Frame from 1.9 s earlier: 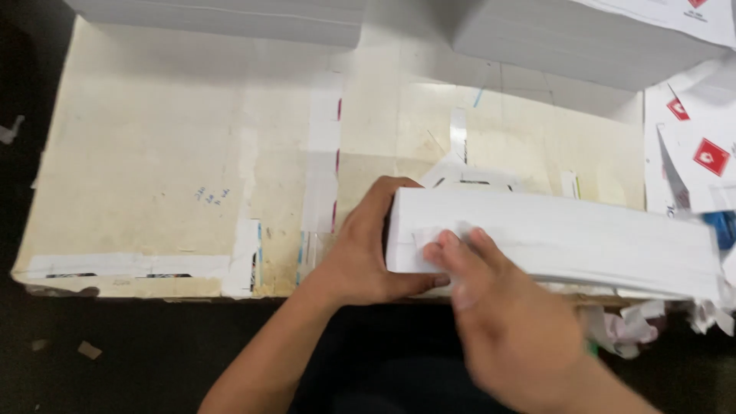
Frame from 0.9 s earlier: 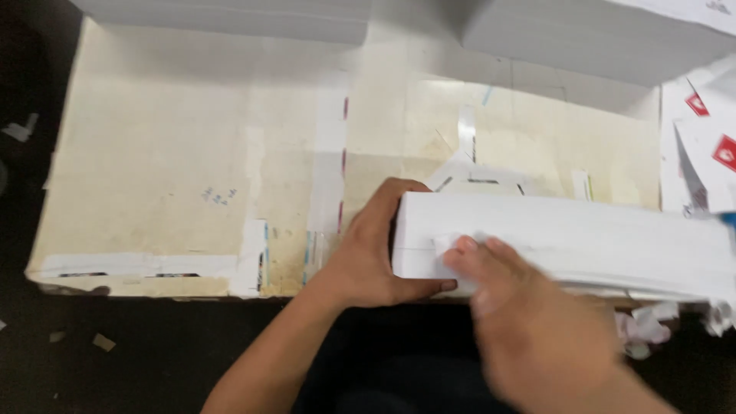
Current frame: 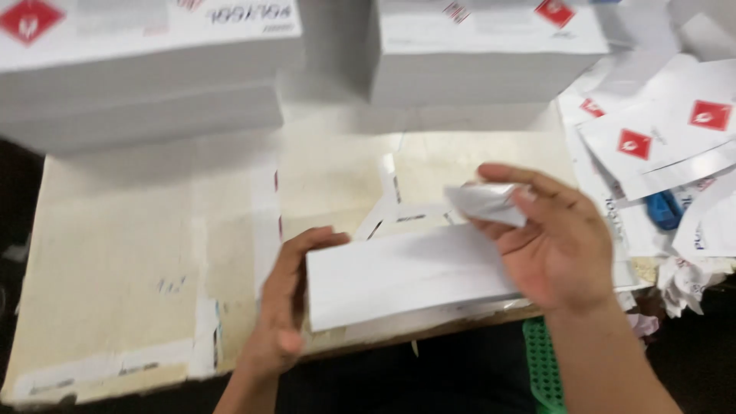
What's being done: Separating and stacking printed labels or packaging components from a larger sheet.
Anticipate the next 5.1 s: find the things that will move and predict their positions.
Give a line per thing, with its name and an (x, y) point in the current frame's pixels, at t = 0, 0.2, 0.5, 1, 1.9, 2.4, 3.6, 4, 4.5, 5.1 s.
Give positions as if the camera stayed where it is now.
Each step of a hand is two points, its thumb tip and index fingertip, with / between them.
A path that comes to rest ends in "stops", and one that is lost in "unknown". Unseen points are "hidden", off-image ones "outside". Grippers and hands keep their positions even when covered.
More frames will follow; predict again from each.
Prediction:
long stack of white label sheets: (460, 270) (482, 279) stops
small folded white paper scrap: (485, 202) (489, 209) (503, 207) (468, 150) (492, 196) (520, 193) (484, 247) (481, 252) (474, 220) (460, 242)
left hand: (296, 342)/(327, 233) (349, 206)/(340, 159) (474, 195)/(464, 194) (429, 126)/(427, 140) (436, 185)/(443, 166) (485, 192)/(475, 186) (471, 220)/(487, 209) (469, 229)/(487, 223) (496, 232)/(482, 191) (372, 350)/(397, 236)
right hand: (532, 181)/(501, 172) (534, 191)/(491, 176) (541, 195)/(499, 175) (534, 203)/(488, 175) (526, 198)/(502, 199) (593, 207)/(502, 191) (514, 223)/(496, 211) (525, 213)/(484, 213) (491, 227)/(482, 217) (469, 243)/(468, 233)

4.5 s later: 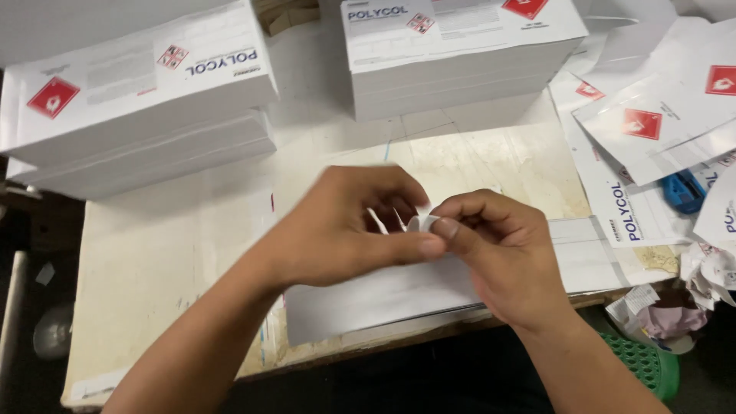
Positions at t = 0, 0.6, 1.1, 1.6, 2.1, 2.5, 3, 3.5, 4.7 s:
long stack of white label sheets: (451, 282) (451, 282) (443, 264) (432, 261) (443, 270) (439, 269) (437, 266) (434, 259) (419, 258)
small folded white paper scrap: (422, 223) (422, 244) (382, 271) (429, 270) (419, 283) (411, 278) (375, 282) (366, 283) (398, 264)
left hand: (430, 235)/(424, 195) (317, 353)/(349, 245) (347, 326)/(316, 256) (342, 320)/(311, 252) (350, 323)/(319, 255) (349, 323)/(319, 256) (344, 325)/(315, 258) (342, 321)/(313, 254) (367, 320)/(312, 248)
right hand: (446, 228)/(438, 218) (429, 245)/(431, 234) (404, 287)/(388, 272) (446, 292)/(449, 264) (467, 254)/(479, 230) (434, 305)/(421, 281) (387, 312)/(381, 287) (388, 329)/(366, 295) (406, 288)/(396, 276)

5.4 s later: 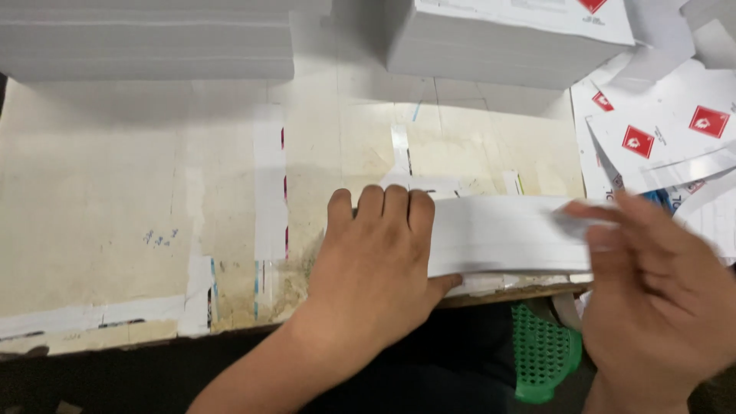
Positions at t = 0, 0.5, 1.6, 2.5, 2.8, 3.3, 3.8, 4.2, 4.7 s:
long stack of white label sheets: (489, 235) (489, 225) (492, 227) (479, 232) (495, 234) (484, 228) (483, 228) (478, 238) (472, 240)
small folded white paper scrap: (578, 224) (462, 231) (469, 230) (543, 229) (483, 245) (475, 237) (487, 237) (550, 237) (561, 238)
left hand: (453, 281)/(410, 207) (456, 267)/(415, 212) (454, 263)/(414, 210) (449, 245)/(444, 179) (472, 279)/(452, 191) (472, 261)/(452, 198) (478, 268)/(451, 200) (478, 271)/(451, 199) (466, 248)/(465, 182)
right hand: (572, 222)/(582, 205) (493, 253)/(490, 232) (495, 267)/(477, 233) (553, 237)/(547, 218) (504, 272)/(493, 244) (501, 265)/(483, 237) (511, 269)/(497, 240) (547, 246)/(541, 222) (578, 236)/(571, 212)

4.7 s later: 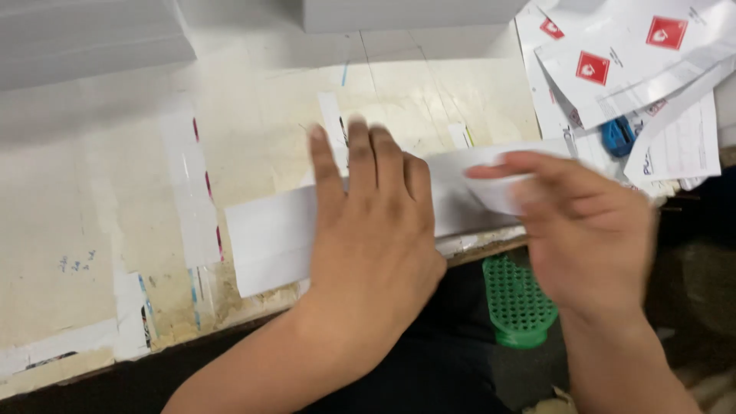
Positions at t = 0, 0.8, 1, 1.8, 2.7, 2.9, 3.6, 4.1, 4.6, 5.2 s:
small folded white paper scrap: (500, 193) (521, 195) (486, 204) (522, 190) (558, 193) (514, 206) (543, 206) (474, 214) (470, 220) (574, 191)
left hand: (403, 221)/(384, 148) (434, 252)/(396, 181) (434, 250)/(398, 191) (436, 237)/(399, 165) (435, 246)/(398, 176) (437, 251)/(399, 187) (441, 249)/(414, 155) (474, 246)/(428, 171) (458, 229)/(435, 188) (466, 244)/(425, 177)
right hand: (516, 189)/(508, 162) (464, 248)/(451, 223) (505, 211)/(488, 199) (543, 181)/(525, 164) (583, 185)/(567, 156) (541, 203)/(523, 187) (576, 195)/(553, 179) (496, 227)/(490, 205) (496, 244)/(481, 218) (596, 188)/(593, 160)

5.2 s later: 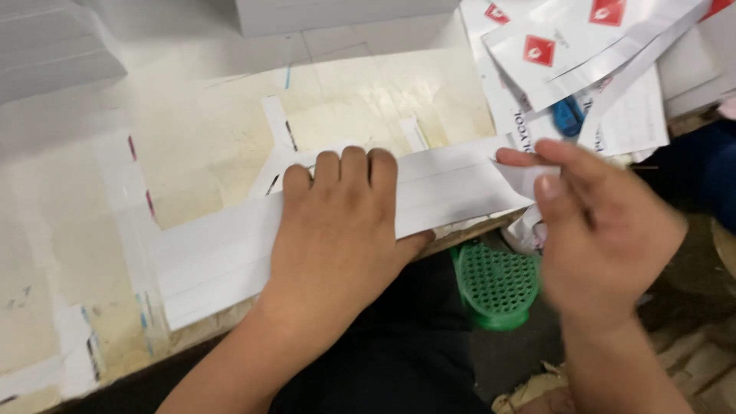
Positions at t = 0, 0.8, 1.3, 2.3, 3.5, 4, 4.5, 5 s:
long stack of white label sheets: (351, 219) (358, 221) (364, 218) (345, 228) (347, 224) (353, 226) (340, 234) (344, 233)
small folded white paper scrap: (524, 179) (442, 203) (464, 206) (499, 199) (514, 194) (527, 197) (536, 193) (531, 203)
left hand: (427, 241)/(378, 177) (433, 236)/(382, 187) (432, 242)/(390, 182) (455, 241)/(412, 169) (466, 239)/(420, 167) (467, 247)/(423, 172) (469, 238)/(423, 165) (461, 239)/(421, 166)
right hand: (545, 174)/(540, 146) (512, 195)/(511, 164) (486, 215)/(481, 191) (527, 207)/(509, 180) (542, 194)/(530, 200) (556, 204)/(548, 196) (641, 163)/(633, 140) (552, 200)/(545, 182)

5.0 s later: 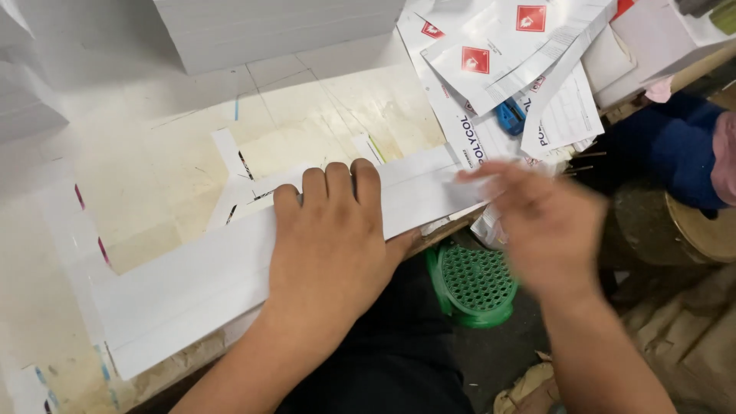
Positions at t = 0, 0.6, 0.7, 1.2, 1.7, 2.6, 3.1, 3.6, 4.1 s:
small folded white paper scrap: (471, 190) (451, 198) (465, 189) (487, 183) (469, 180) (460, 187) (469, 180) (475, 177) (452, 187)
left hand: (411, 234)/(360, 171) (413, 236)/(359, 173) (412, 237)/(360, 172) (415, 240)/(363, 172) (410, 236)/(354, 176) (422, 235)/(354, 153) (412, 242)/(350, 145) (402, 252)/(357, 144) (402, 249)/(352, 140)
right hand: (489, 184)/(480, 168) (468, 204)/(469, 174) (485, 188)/(476, 167) (506, 168)/(491, 155) (490, 168)/(478, 150) (482, 176)/(464, 162) (487, 173)/(480, 147) (496, 173)/(489, 147) (470, 186)/(458, 163)

